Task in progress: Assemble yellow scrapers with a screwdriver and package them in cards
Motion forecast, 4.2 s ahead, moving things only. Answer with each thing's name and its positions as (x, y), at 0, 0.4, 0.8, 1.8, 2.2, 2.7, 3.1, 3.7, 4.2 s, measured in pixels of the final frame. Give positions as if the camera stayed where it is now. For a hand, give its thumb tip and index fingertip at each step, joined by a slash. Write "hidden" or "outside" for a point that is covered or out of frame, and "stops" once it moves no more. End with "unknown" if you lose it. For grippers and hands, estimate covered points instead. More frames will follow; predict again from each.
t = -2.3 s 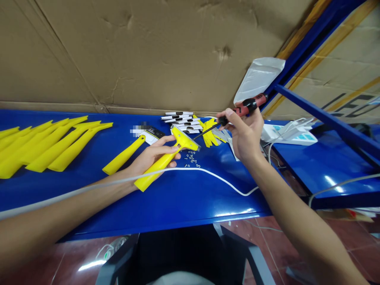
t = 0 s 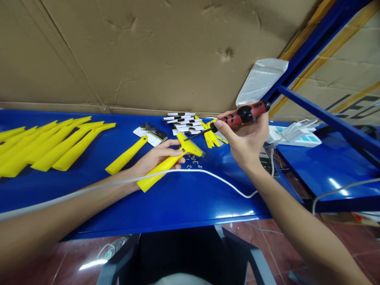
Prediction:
red and black screwdriver: (232, 121) (232, 122) (232, 124) (199, 103) (194, 93) (202, 96) (201, 97) (199, 98) (198, 96)
right hand: (217, 126)/(240, 111) (214, 126)/(239, 110) (210, 131)/(243, 109) (195, 111)/(199, 92) (186, 107)/(189, 85) (201, 110)/(198, 94) unknown

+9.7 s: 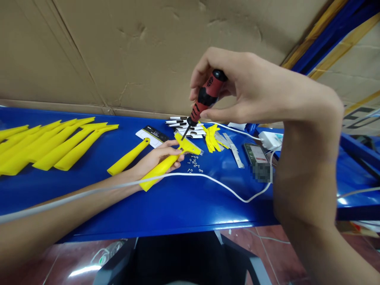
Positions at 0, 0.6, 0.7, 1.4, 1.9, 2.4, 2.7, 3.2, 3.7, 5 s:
right hand: (203, 119)/(190, 97) (202, 121)/(188, 105) (199, 119)/(189, 101) (203, 121)/(191, 102) (206, 121)/(204, 108) (207, 120)/(200, 106) (202, 121)/(197, 110) (208, 125)/(196, 110) (199, 119)/(190, 97) (208, 119)/(208, 107)

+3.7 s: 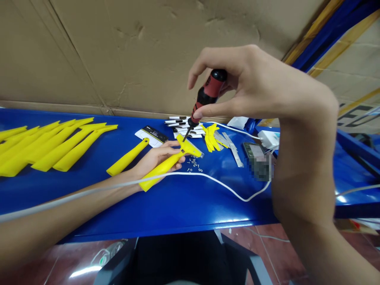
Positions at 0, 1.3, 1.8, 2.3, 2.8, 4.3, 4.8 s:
red and black screwdriver: (201, 105) (206, 107) (205, 108) (205, 108) (206, 109) (226, 95) (228, 21)
left hand: (180, 151)/(180, 142) (180, 151)/(180, 142) (180, 151)/(180, 142) (180, 151)/(181, 142) (180, 151)/(181, 142) (183, 149)/(181, 134) (181, 143)/(179, 135)
right hand: (199, 118)/(190, 97) (207, 118)/(207, 106) (201, 119)/(213, 111) (199, 119)/(219, 112) (197, 119)/(222, 109) (215, 105)/(223, 102) (233, 48)/(228, 10)

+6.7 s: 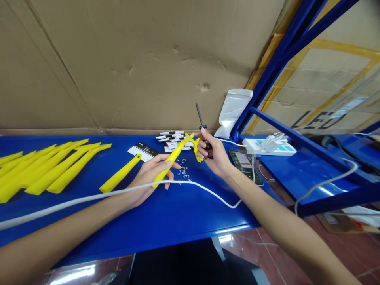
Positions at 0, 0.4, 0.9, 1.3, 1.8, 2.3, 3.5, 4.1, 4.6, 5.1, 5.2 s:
yellow scraper with blade: (172, 159) (165, 155) (167, 159) (171, 170) (173, 167) (171, 144) (207, 126) (208, 129) stops
red and black screwdriver: (204, 133) (201, 136) (197, 138) (192, 141) (192, 142) (203, 134) (236, 120) (238, 123) (235, 126) (230, 129) (228, 130)
black and white packaging card: (144, 151) (144, 151) (144, 151) (144, 151) (144, 151) (144, 151) (144, 151) (168, 136) (174, 140) (187, 151) (186, 144)
left hand: (176, 162)/(176, 161) (167, 154)/(175, 154) (169, 155)/(179, 160) (178, 168)/(183, 176) (180, 171)/(183, 174) (164, 153)/(167, 144) (166, 132)/(162, 126) (162, 140)/(162, 131) (170, 146)/(168, 133) (183, 155)/(182, 144) (182, 150)/(182, 136)
right hand: (200, 130)/(199, 138) (196, 134)/(195, 140) (192, 135)/(198, 146) (190, 138)/(193, 149) (189, 139)/(189, 145) (201, 128)/(196, 142) (227, 120)/(227, 125) (230, 120)/(230, 125) (228, 122)/(231, 128) unknown

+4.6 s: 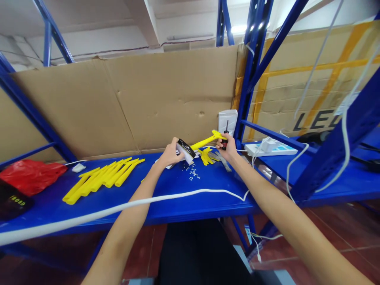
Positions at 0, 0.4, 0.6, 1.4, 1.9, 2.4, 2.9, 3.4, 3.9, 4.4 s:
yellow scraper with blade: (207, 142) (208, 141) (208, 141) (195, 141) (201, 144) (198, 143) (193, 139) (194, 136) (197, 139) (192, 142)
red and black screwdriver: (226, 135) (222, 137) (221, 138) (210, 131) (215, 138) (220, 138) (222, 135) (215, 142) (216, 132) (213, 132)
black and white packaging card: (185, 150) (195, 156) (194, 151) (178, 147) (182, 147) (180, 147) (175, 146) (179, 152) (176, 153) (169, 155)
left hand: (183, 154)/(180, 145) (191, 158)/(190, 151) (191, 155)/(190, 146) (184, 143)/(188, 145) (193, 149)/(194, 150) (190, 149)/(193, 148) (187, 143)/(187, 147) (183, 140)/(179, 135) (184, 146)/(182, 140) (179, 146)/(175, 148)

